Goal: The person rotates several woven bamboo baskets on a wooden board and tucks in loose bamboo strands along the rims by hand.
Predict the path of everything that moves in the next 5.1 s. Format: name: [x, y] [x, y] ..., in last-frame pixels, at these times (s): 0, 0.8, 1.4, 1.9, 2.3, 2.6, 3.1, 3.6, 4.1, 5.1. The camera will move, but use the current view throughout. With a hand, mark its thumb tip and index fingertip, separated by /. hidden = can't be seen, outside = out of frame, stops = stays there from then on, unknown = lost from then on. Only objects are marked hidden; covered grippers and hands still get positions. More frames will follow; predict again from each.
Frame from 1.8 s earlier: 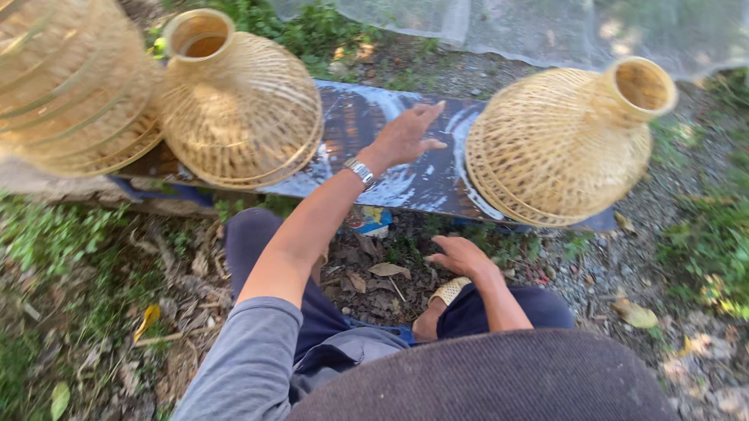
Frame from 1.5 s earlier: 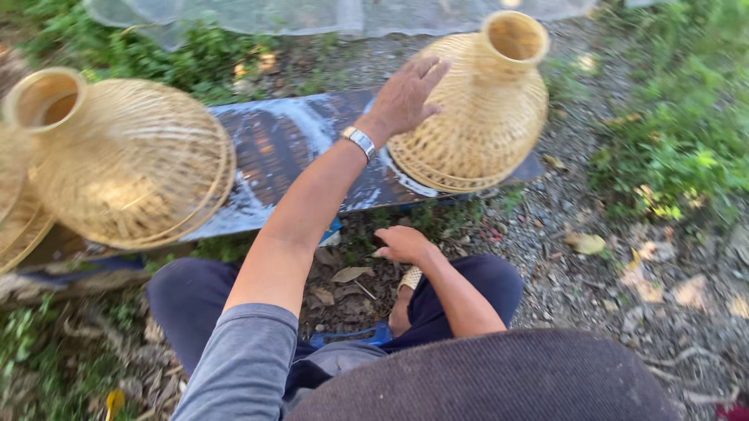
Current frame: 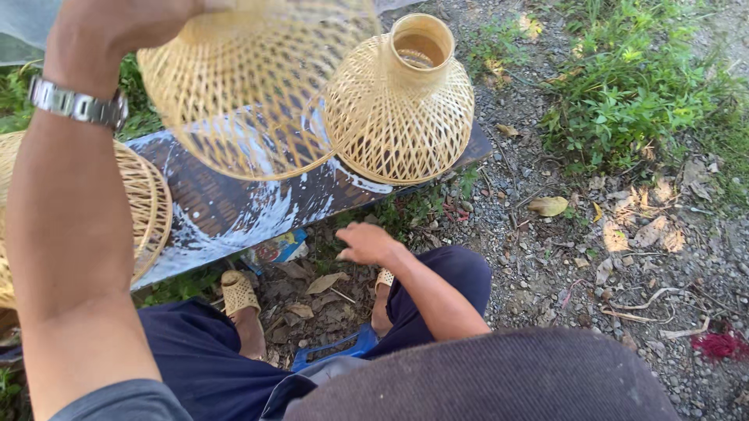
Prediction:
woven bamboo basket: hidden [206, 162] [217, 171] [235, 163] stops
woven bamboo basket: [400, 105] [400, 105] [393, 96] stops
right hand: [340, 257]/[342, 235] [371, 208]/[366, 177] [370, 189]/[368, 174] [341, 255]/[335, 232] [322, 251]/[318, 227] [331, 259]/[325, 236] [345, 257]/[341, 240] [345, 259]/[337, 241] [344, 258]/[339, 240] [291, 222]/[287, 201]

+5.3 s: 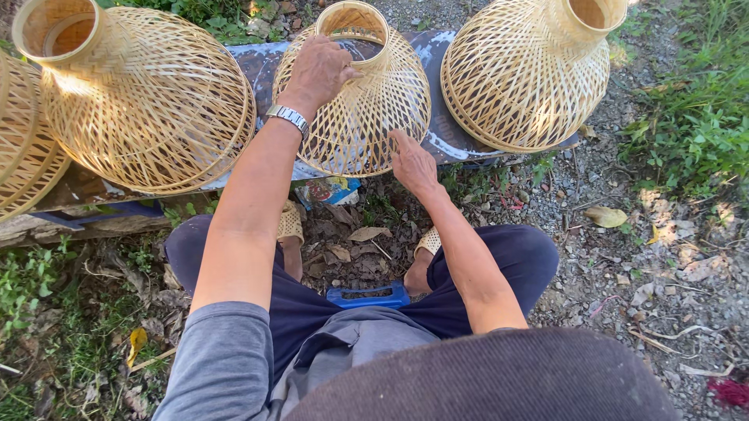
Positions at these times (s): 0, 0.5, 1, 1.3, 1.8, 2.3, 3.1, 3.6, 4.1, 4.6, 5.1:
woven bamboo basket: [351, 97] [347, 98] [347, 98] [347, 100] [332, 101] [332, 102] [322, 97] [324, 101] [327, 102] [321, 93] [324, 96]
left hand: [359, 77]/[343, 71] [356, 79]/[339, 75] [354, 78]/[343, 72] [358, 75]/[344, 73] [357, 74]/[357, 47] [356, 74]/[357, 49] [351, 68]/[342, 28] [350, 79]/[343, 48] [329, 79]/[341, 58] [340, 69]/[337, 35] [327, 67]/[341, 52]
right hand: [394, 156]/[393, 134] [402, 150]/[392, 137] [401, 148]/[391, 138] [389, 158]/[386, 146] [374, 165]/[376, 144] [371, 161]/[373, 144] [379, 174]/[387, 149] [378, 182]/[385, 157] [376, 162]/[379, 139] [377, 169]/[381, 147] [352, 175]/[352, 149]

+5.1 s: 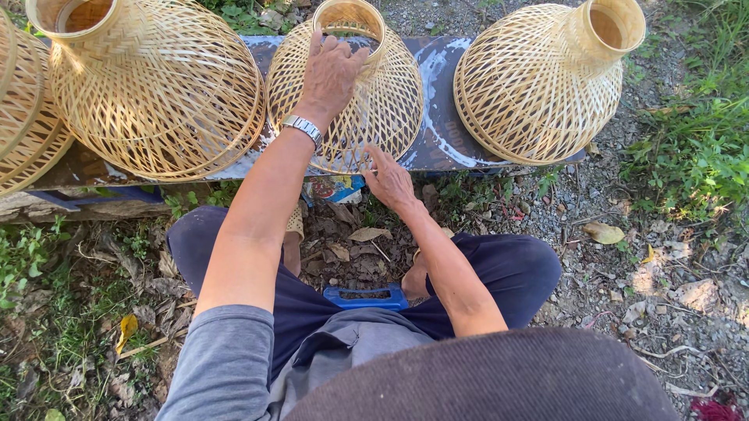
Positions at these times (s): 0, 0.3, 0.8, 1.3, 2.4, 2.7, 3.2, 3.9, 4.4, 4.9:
left hand: [351, 64]/[366, 50] [350, 66]/[366, 53] [350, 64]/[366, 52] [364, 67]/[357, 55] [360, 69]/[370, 53] [358, 70]/[370, 54] [359, 70]/[370, 53] [363, 71]/[363, 57] [371, 82]/[367, 61] [372, 82]/[364, 69]
right hand: [365, 174]/[368, 148] [365, 169]/[366, 147] [364, 169]/[364, 150] [367, 174]/[368, 154] [373, 167]/[374, 148] [345, 170]/[343, 147] [342, 169]/[341, 148] [350, 185]/[349, 155] [365, 175]/[367, 155] [363, 171]/[364, 156]

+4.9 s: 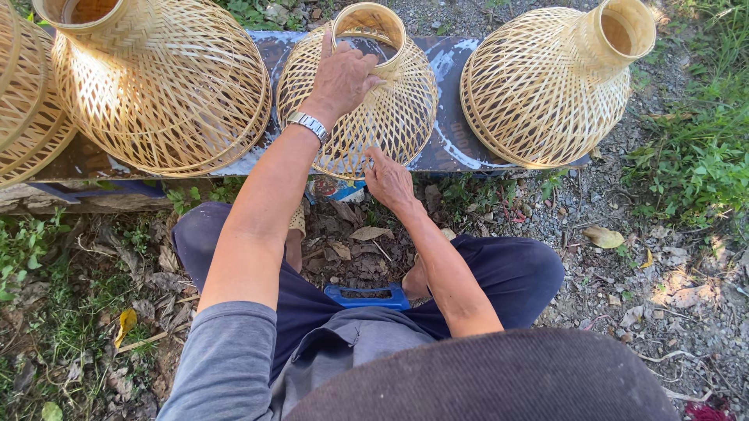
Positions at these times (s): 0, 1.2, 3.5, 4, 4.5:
woven bamboo basket: [358, 97] [360, 94] hidden [150, 60] [201, 80]
right hand: [368, 170]/[369, 154] [327, 165]/[325, 132] [376, 249]/[381, 237] [374, 250]/[377, 235] [443, 213]/[449, 197]

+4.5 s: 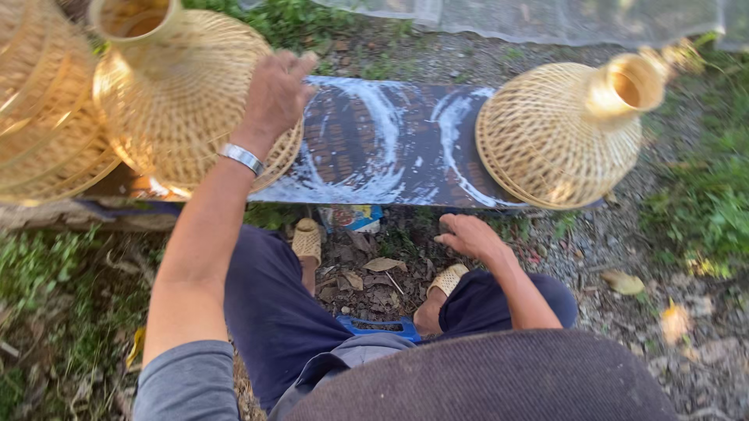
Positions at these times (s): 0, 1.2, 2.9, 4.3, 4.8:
woven bamboo basket: [562, 132] [584, 122] [503, 66] [383, 119] [378, 119]
left hand: [310, 89]/[312, 55] [623, 116]/[630, 96] outside [402, 89]/[397, 86] [399, 92]/[398, 74]
right hand: [440, 240]/[446, 225] [437, 234]/[439, 221] [438, 235]/[443, 219] [434, 231]/[436, 213] [416, 186]/[416, 169]

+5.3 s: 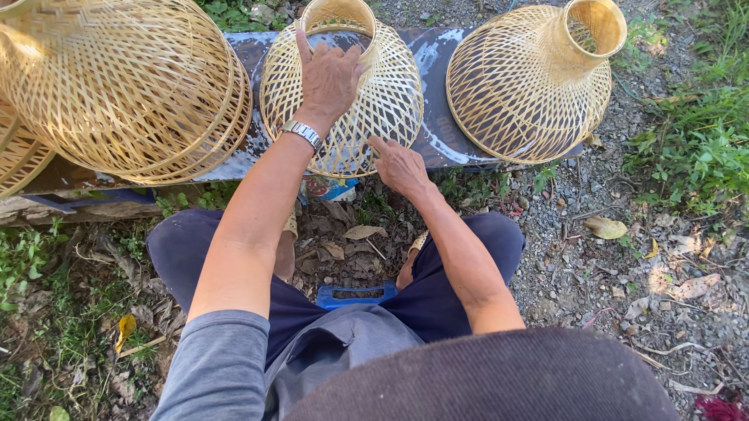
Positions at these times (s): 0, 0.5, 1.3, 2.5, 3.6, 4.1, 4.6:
woven bamboo basket: [342, 95] [344, 97] [354, 100] [358, 103] [365, 96] [363, 96] [354, 100]
left hand: [360, 65]/[357, 51] [360, 69]/[356, 68] [373, 70]/[363, 74] [373, 71]/[377, 75] [383, 70]/[380, 69] [380, 69]/[375, 73] [369, 75]/[365, 75]
right hand: [379, 163]/[373, 142] [376, 173]/[371, 155] [381, 170]/[374, 146] [401, 172]/[404, 158] [388, 167]/[384, 146] [387, 169]/[382, 147] [401, 190]/[407, 176]

